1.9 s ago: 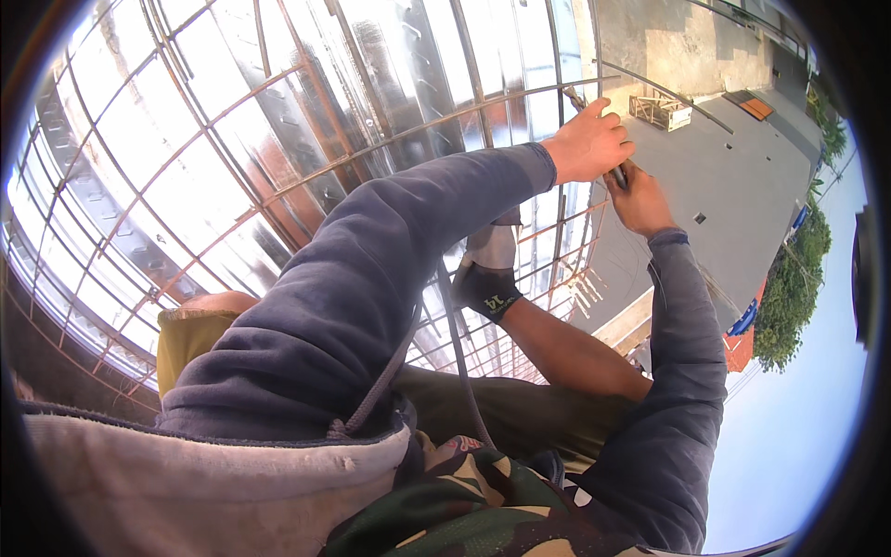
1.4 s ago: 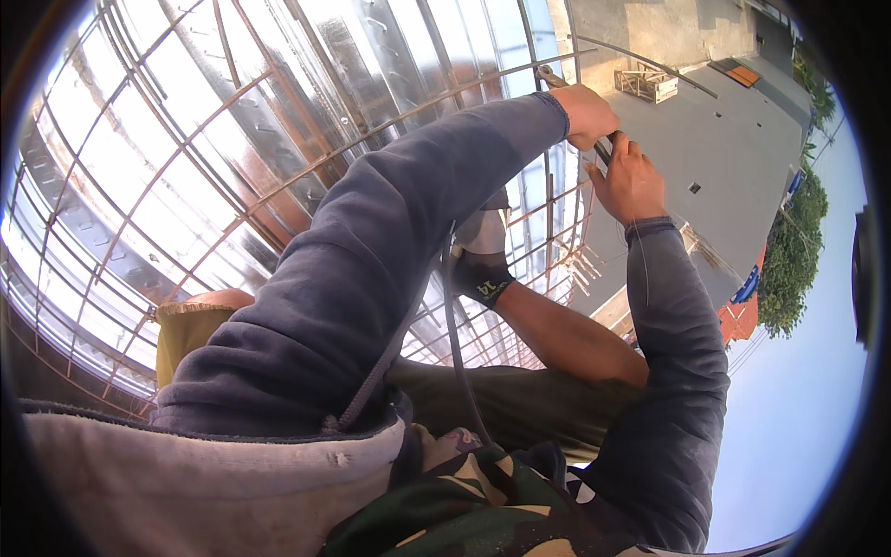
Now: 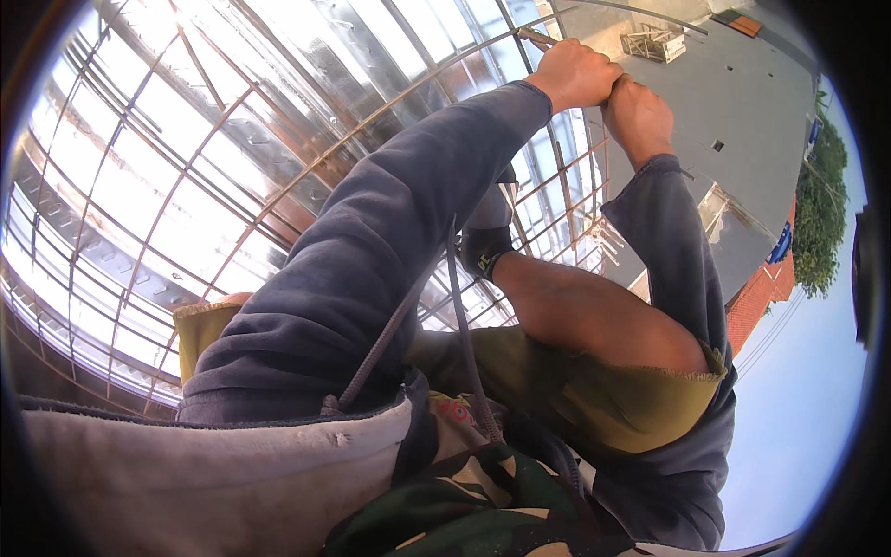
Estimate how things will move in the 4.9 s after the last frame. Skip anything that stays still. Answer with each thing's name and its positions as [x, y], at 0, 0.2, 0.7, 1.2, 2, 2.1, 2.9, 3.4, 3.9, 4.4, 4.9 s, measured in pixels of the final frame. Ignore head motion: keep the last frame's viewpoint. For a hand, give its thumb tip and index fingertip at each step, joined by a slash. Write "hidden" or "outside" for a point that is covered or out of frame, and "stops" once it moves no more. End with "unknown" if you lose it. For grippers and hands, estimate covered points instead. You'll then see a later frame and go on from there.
steel pincers with black and orange handles: [574, 67] [579, 65] [566, 76] [568, 77] [575, 84] [568, 76] [474, 21] [160, 34] hidden [306, 74] [583, 35]
left hand: [603, 80]/[601, 78] [597, 84]/[595, 83] [583, 94]/[591, 87] [570, 86]/[585, 82] [575, 82]/[588, 72] [559, 84]/[575, 79] outside [107, 43]/[127, 34] unknown
right hand: [619, 95]/[621, 90] [612, 94]/[614, 95] [589, 110]/[609, 99] [590, 98]/[606, 92] [579, 106]/[588, 111] [594, 111]/[610, 88] [493, 97]/[484, 50] [505, 59]/[468, 91] outside [288, 121]/[254, 81] [542, 48]/outside

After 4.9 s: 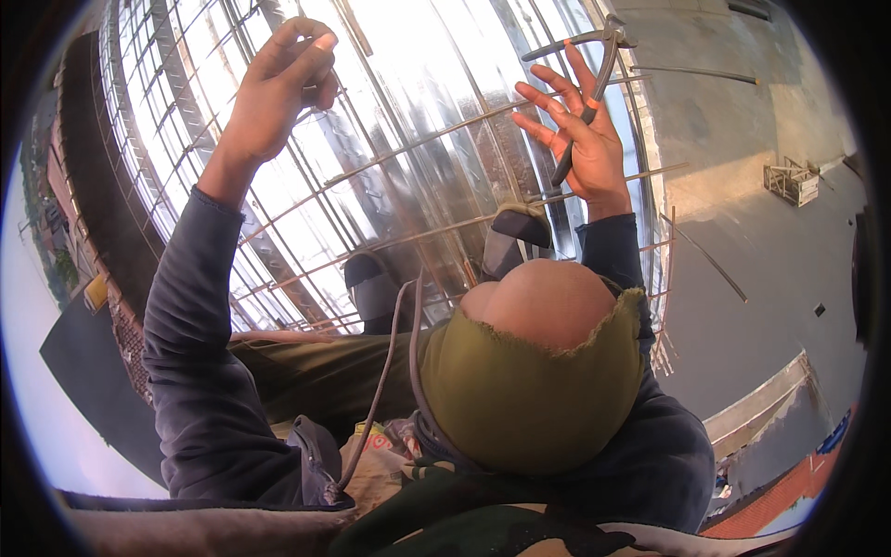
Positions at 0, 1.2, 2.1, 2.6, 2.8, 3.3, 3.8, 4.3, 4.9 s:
steel pincers with black and orange handles: [596, 86] [516, 93] [510, 39] stops
thin tie wire: [317, 42] hidden [591, 68] [610, 70] [600, 66] [615, 83] stops
left hand: [327, 43]/[337, 43] [433, 132]/[418, 125] [578, 68]/[569, 64] [597, 61]/[597, 61] [581, 65]/[584, 63] [606, 76]/[593, 74] [609, 86]/[593, 72] [594, 73]/[585, 72] [611, 84]/[597, 73]
right hand: [557, 100]/[567, 52] [554, 112]/[535, 96] [632, 87]/[636, 72] [624, 68]/[622, 66] [617, 69]/[620, 67] [622, 92]/[625, 93] [605, 102]/[614, 95] [607, 88]/[612, 87] [605, 97]/[609, 87]

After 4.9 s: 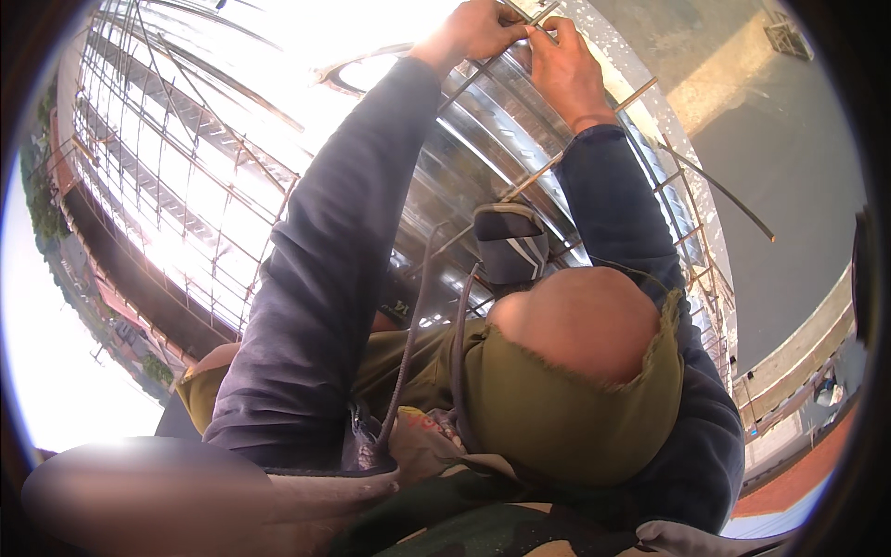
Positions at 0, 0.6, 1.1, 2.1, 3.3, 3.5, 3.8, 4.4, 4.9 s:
steel pincers with black and orange handles: [362, 70] [362, 70] [362, 70] [362, 70] [362, 70] [371, 61] [385, 46] [421, 15] [565, 11]
thin tie wire: [529, 28] [528, 29] [528, 23] [528, 17] [547, 33] [533, 42] [552, 48] [588, 60] [615, 72]
left hand: [531, 30]/[515, 24] [529, 39]/[513, 29] [528, 30]/[511, 29] [510, 15]/[501, 10] [537, 58]/[541, 44] [515, 87]/[514, 87] [547, 137]/[551, 133] [572, 76]/[578, 77] [596, 56]/[605, 53]
right hand: [531, 48]/[530, 36] [545, 24]/[541, 24] [547, 23]/[556, 3] [538, 26]/[536, 18] [563, 20]/[566, 13] [547, 33]/[545, 24] [397, 131]/[402, 105] [497, 26]/[523, 23] [660, 50]/[669, 36]

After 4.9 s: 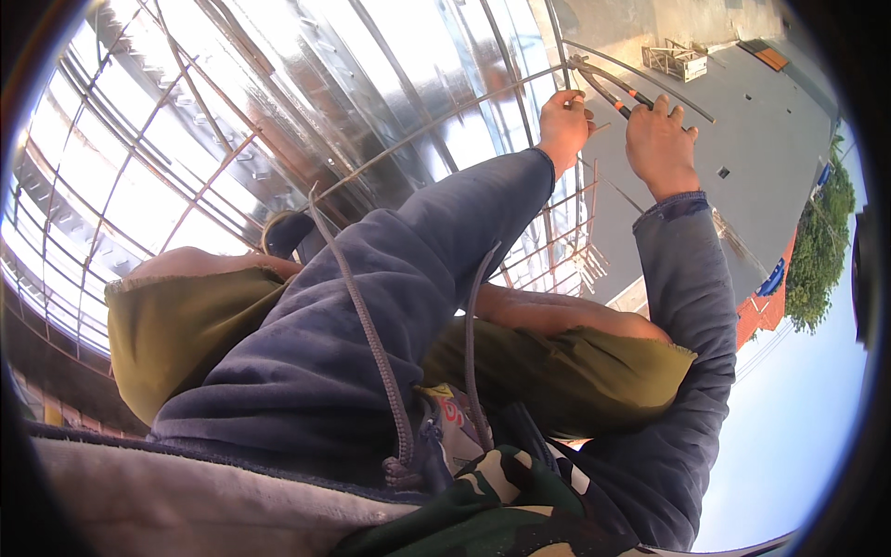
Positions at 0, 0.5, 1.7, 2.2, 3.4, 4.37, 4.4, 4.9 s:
steel pincers with black and orange handles: [621, 92] [621, 98] [604, 99] [609, 101] [608, 93] [622, 122] [625, 123] [622, 132]
left hand: [581, 99]/[583, 97] [590, 99]/[592, 94] [597, 72]/[595, 77] [594, 61]/[597, 78] [627, 116]/[632, 101] [614, 122]/[616, 113] [613, 123]/[617, 113] [608, 124]/[626, 115]
right hand: [647, 131]/[652, 122] [629, 123]/[642, 116] [602, 158]/[641, 102] [635, 123]/[638, 114] [647, 126]/[652, 117] [620, 142]/[630, 143] [617, 147]/[629, 148] [607, 150]/[622, 161]

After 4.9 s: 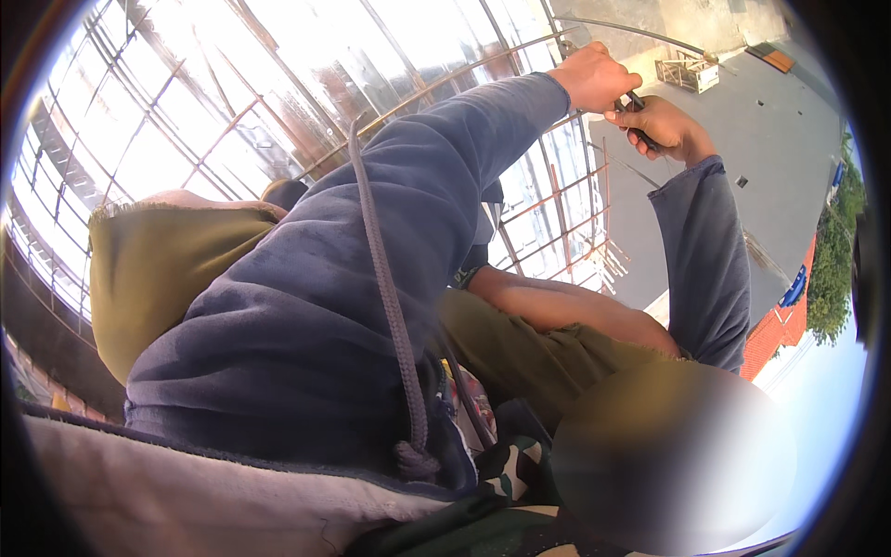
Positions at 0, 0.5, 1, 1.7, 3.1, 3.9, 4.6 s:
steel pincers with black and orange handles: [622, 97] [589, 97] [436, 8] outside [453, 305] [379, 205] [485, 272]
left hand: [609, 97]/[626, 85] [574, 96]/[557, 66] outside [205, 27]/[188, 39] [386, 37]/[340, 52] [273, 22]/[227, 45] [374, 187]/[334, 203]
right hand: [610, 118]/[628, 130] [569, 141]/[585, 141] [412, 50]/[436, 35] [411, 19]/[430, 26] [437, 314]/[444, 322] [373, 226]/[385, 231] [396, 200]/[396, 179]

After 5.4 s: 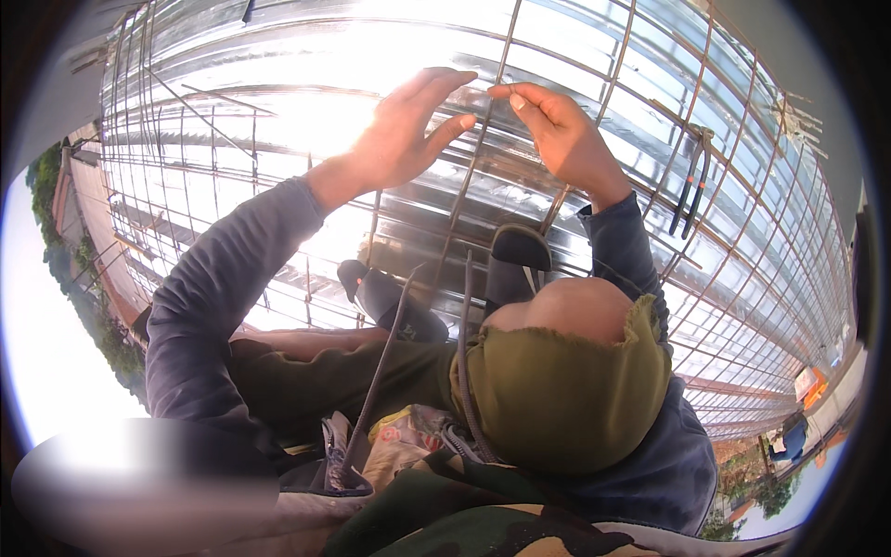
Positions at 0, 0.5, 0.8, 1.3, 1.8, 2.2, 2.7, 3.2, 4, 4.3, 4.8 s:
thin tie wire: [483, 93] [483, 104] [497, 78] [521, 75] [528, 79] [542, 86] [631, 134] [646, 129] [589, 54] hidden hidden
long steel rebar rod: [571, 58] [571, 58] [571, 58] [518, 45] [526, 46] [528, 46] [639, 99] [610, 79] [480, 35] [445, 27] [410, 25]
left hand: [473, 124]/[475, 78] [454, 100]/[454, 89] [479, 68]/[477, 54] [417, 27]/[408, 12] [427, 31]/[424, 25] [444, 47]/[444, 21] [586, 163]/[564, 185] [455, 126]/[450, 114] [318, 27]/[317, 13] [318, 28]/[322, 16] [300, 50]/[297, 29]
right hand: [518, 98]/[499, 95] [500, 107]/[498, 110] [520, 86]/[515, 85] [529, 66]/[531, 67] [530, 62]/[536, 66] [547, 67]/[554, 71] [726, 64]/[724, 76] [722, 96]/[711, 89] [595, 69]/[595, 70] [570, 72]/[574, 81] [552, 32]/[558, 41]

